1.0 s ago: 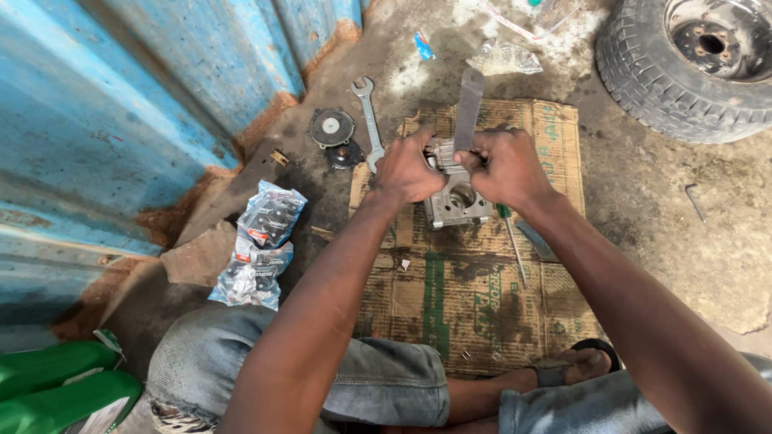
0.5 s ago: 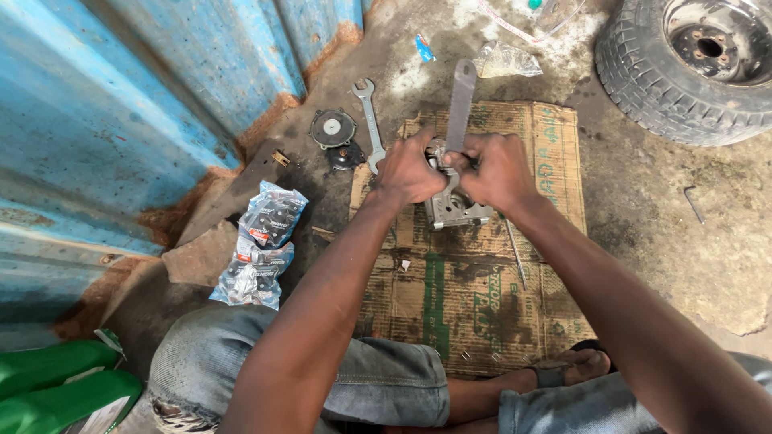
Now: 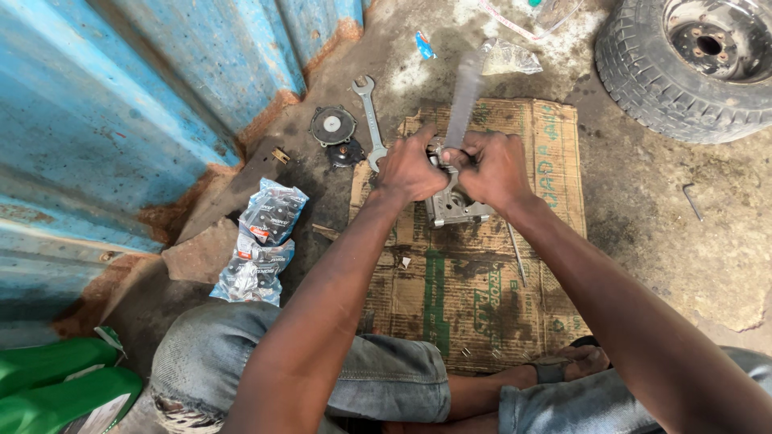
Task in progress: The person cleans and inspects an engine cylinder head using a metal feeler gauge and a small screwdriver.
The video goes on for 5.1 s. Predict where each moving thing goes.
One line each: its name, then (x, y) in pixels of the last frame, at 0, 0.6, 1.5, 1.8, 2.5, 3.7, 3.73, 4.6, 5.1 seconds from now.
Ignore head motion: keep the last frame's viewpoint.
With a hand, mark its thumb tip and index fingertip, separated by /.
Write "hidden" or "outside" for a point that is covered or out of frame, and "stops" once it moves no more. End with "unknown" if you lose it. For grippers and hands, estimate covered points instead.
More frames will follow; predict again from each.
flat metal blade: (462, 102) (449, 102) (448, 117) (442, 120) (452, 122) (456, 128) (454, 130) (464, 128) (473, 114)
left hand: (426, 180)/(434, 139) (440, 170)/(443, 132) (429, 188)/(433, 131) (430, 188)/(438, 131) (428, 187)/(435, 133) (428, 189)/(433, 131) (427, 189)/(433, 134) (423, 191)/(430, 134) (429, 187)/(430, 149)
right hand: (448, 156)/(448, 153) (443, 153)/(444, 151) (468, 155)/(449, 151) (471, 155)/(455, 157) (453, 151)/(446, 153) (466, 149)/(451, 144) (467, 149)/(452, 146) (462, 150)/(459, 142) (471, 145)/(465, 144)

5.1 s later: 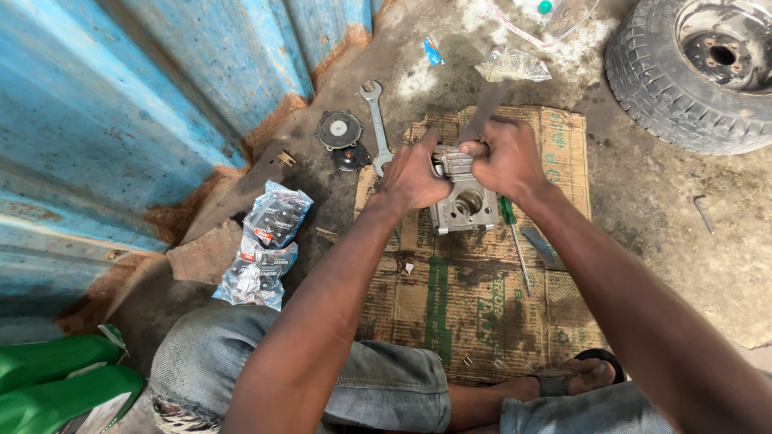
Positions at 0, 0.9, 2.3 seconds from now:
flat metal blade: (481, 117) (454, 132) (538, 142)
aluminium engine cylinder head: (461, 190) (458, 193) (469, 208)
left hand: (435, 191)/(437, 152) (432, 194)/(434, 143) (465, 230)/(455, 184)
right hand: (478, 148)/(472, 147) (475, 149)/(460, 134) (495, 170)/(496, 168)

